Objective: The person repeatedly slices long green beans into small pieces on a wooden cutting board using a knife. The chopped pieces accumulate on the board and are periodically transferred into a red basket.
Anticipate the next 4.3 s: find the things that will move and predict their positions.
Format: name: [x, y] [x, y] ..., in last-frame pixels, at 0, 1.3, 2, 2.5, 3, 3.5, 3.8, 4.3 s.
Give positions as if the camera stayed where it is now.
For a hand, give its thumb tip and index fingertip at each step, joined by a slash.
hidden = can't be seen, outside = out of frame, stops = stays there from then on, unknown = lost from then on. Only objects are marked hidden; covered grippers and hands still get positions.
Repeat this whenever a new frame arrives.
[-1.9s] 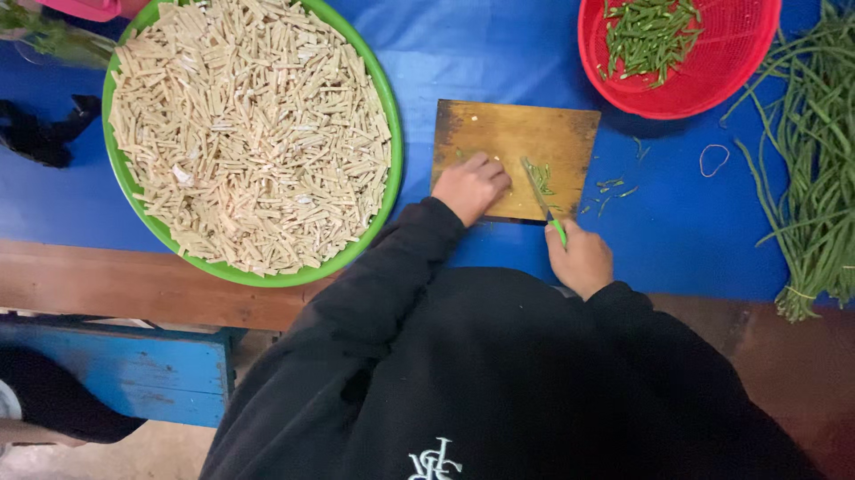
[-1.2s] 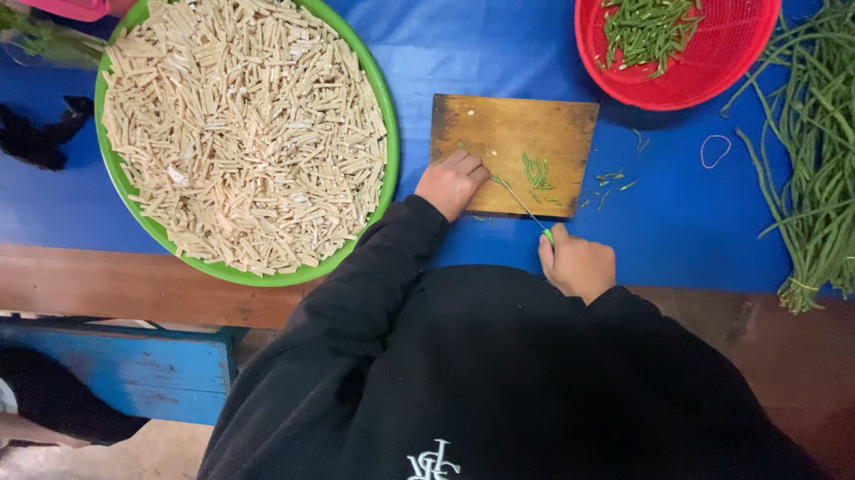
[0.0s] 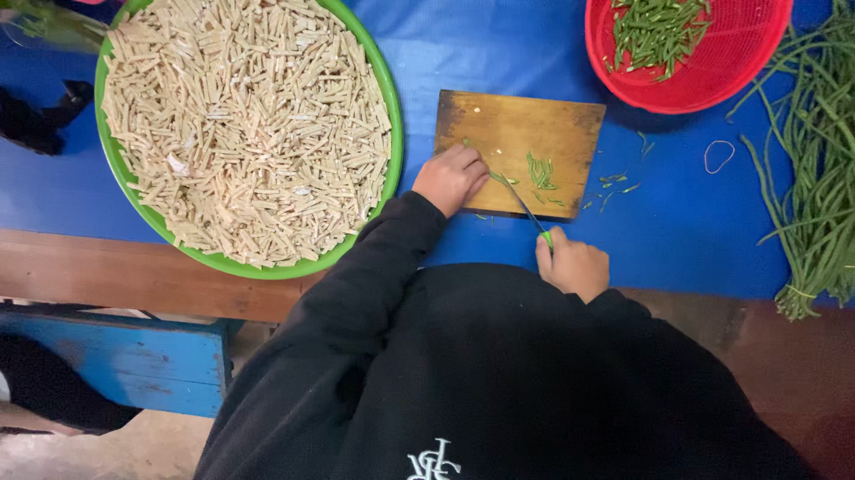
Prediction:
green-handled knife: [530, 216] [527, 210] [529, 205] [523, 210] [507, 191] [524, 216] stops
right hand: [540, 241]/[552, 244] [536, 234]/[550, 234] [533, 224]/[544, 231] [532, 231]/[546, 235] [517, 217]/[532, 224] [534, 236]/[546, 241] stops

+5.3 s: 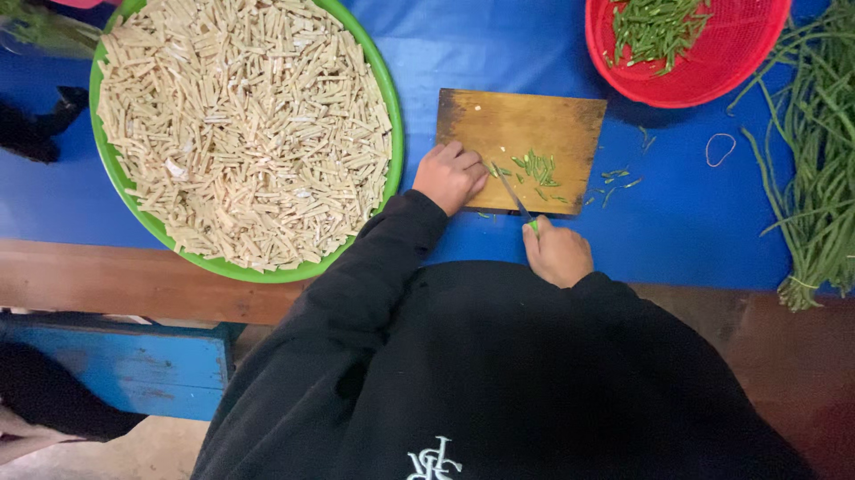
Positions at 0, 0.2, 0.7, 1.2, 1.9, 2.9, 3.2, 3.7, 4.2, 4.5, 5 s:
green-handled knife: [520, 207] [530, 204] [520, 206] [508, 192] [525, 206] [515, 209] [517, 205] [576, 214] [697, 215] [768, 217] [771, 216]
long green bean: [757, 76] [757, 76] [757, 76] [757, 76] [757, 76] [757, 76] [757, 76] [757, 76] [757, 76] [757, 76] [833, 16]
left hand: [482, 176]/[478, 174] [492, 178]/[486, 176] [479, 171]/[481, 163] [481, 170]/[481, 165] [482, 178]/[482, 173] [480, 174]/[477, 172] [470, 165]/[470, 161] [471, 163]/[469, 158] [633, 174]/[649, 154] [708, 94]/[732, 60] [722, 82]/[727, 73]
right hand: [528, 230]/[540, 233] [534, 228]/[547, 235] [528, 230]/[543, 235] [513, 217]/[528, 222] [528, 230]/[542, 237] [526, 235]/[540, 239] [527, 230]/[539, 232] [572, 232]/[572, 231] [678, 237]/[664, 248] [736, 241]/[720, 250] [743, 240]/[727, 250]

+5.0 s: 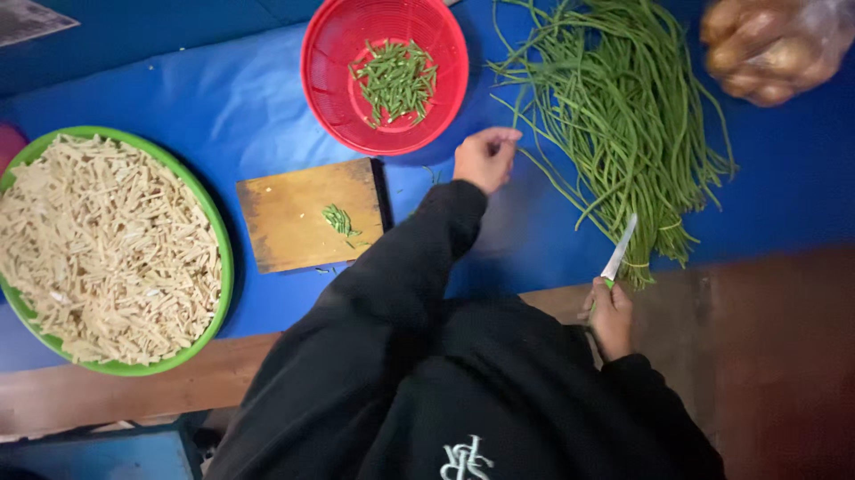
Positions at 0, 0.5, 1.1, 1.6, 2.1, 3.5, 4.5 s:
green-handled knife: [619, 253] [595, 228] [451, 231] [280, 248] [329, 237] [322, 272] [382, 296]
long green bean: [521, 93] [457, 295] [75, 419] outside outside [264, 258] [268, 288]
left hand: [509, 146]/[515, 138] [371, 299]/[386, 288] outside outside outside [300, 252]/[300, 250] [301, 249]/[304, 241]
right hand: [598, 279]/[589, 290] [576, 251]/[566, 263] [432, 263]/[431, 258] [275, 306]/[276, 264] [313, 278]/[323, 274] [329, 295]/[347, 294] [387, 318]/[402, 324]

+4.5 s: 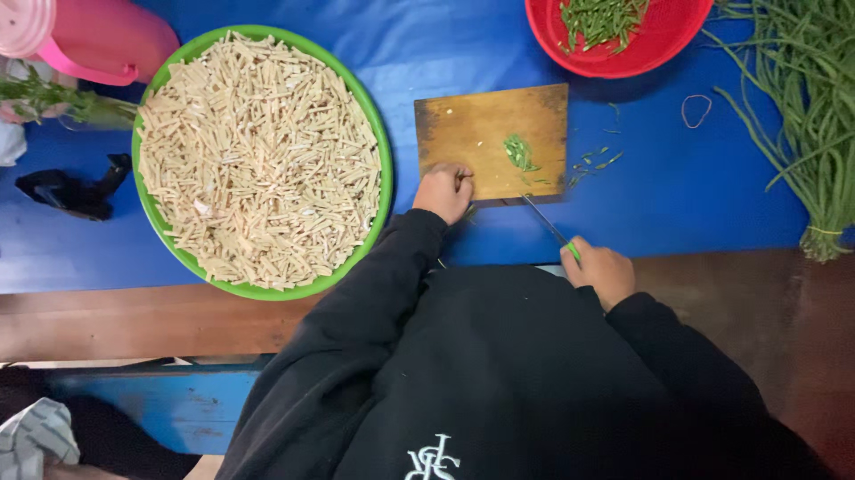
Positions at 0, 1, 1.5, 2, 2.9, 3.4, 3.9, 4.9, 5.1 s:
green-handled knife: [553, 229] [530, 206] [530, 198] [516, 202] [523, 209] [508, 199] [504, 197] [529, 196] [518, 202]
long green bean: [468, 211] [442, 261] [453, 226] [476, 176] [470, 180] [467, 177] [460, 176] [465, 220] [466, 222]
left hand: [467, 179]/[467, 171] [474, 166]/[477, 163] [459, 176]/[463, 170] [464, 183]/[469, 177] [467, 182]/[467, 178] [466, 185]/[466, 178] [450, 186]/[454, 176] [470, 189]/[473, 178] [474, 187]/[478, 177]
right hand: [565, 250]/[575, 258] [541, 228]/[548, 232] [539, 218]/[551, 225] [529, 221]/[542, 225] [534, 228]/[547, 226] [521, 217]/[536, 218] [519, 215]/[536, 211] [535, 217]/[551, 220] [531, 222]/[548, 225]

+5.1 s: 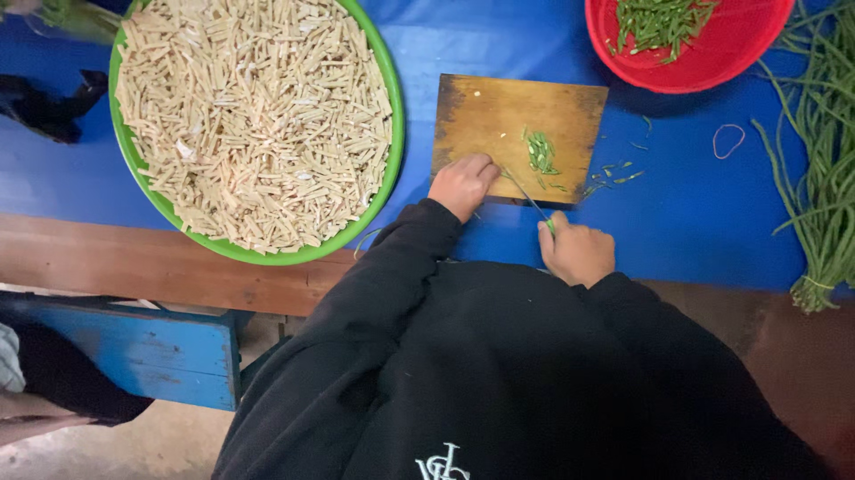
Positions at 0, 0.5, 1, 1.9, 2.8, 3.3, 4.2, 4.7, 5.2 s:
green-handled knife: [532, 201] [525, 202] [530, 203] [531, 199] [533, 208] [532, 207] [533, 197] [551, 198] [541, 193]
long green bean: [476, 216] [475, 215] [476, 213] [482, 172] [496, 174] [495, 173] [454, 252] [464, 234] [469, 244]
left hand: [490, 181]/[496, 170] [490, 180]/[491, 173] [491, 180]/[488, 174] [473, 177]/[477, 169] [492, 176]/[488, 175] [489, 178]/[488, 175] [474, 182]/[487, 170] [493, 161]/[499, 153] [497, 165]/[500, 159]

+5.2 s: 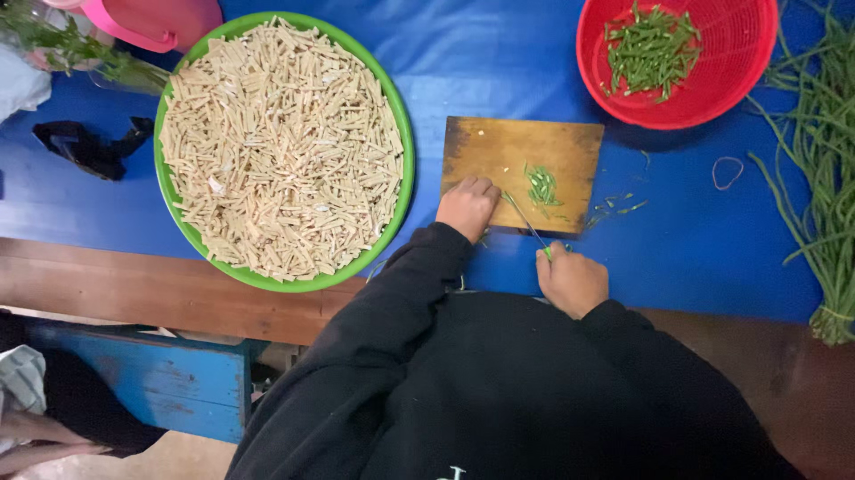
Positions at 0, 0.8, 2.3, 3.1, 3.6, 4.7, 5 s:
long green bean: [464, 277] [495, 196] [484, 197] [480, 198] [456, 265] [489, 194] [489, 193]
left hand: [489, 203]/[492, 197] [487, 204]/[492, 195] [469, 209]/[477, 198] [465, 205]/[473, 196] [485, 201]/[493, 193] [483, 199]/[487, 193] [485, 198]/[486, 194]
right hand: [539, 253]/[554, 259] [532, 238]/[548, 244] [533, 246]/[551, 249] [534, 252]/[552, 259] [540, 245]/[555, 255] stops

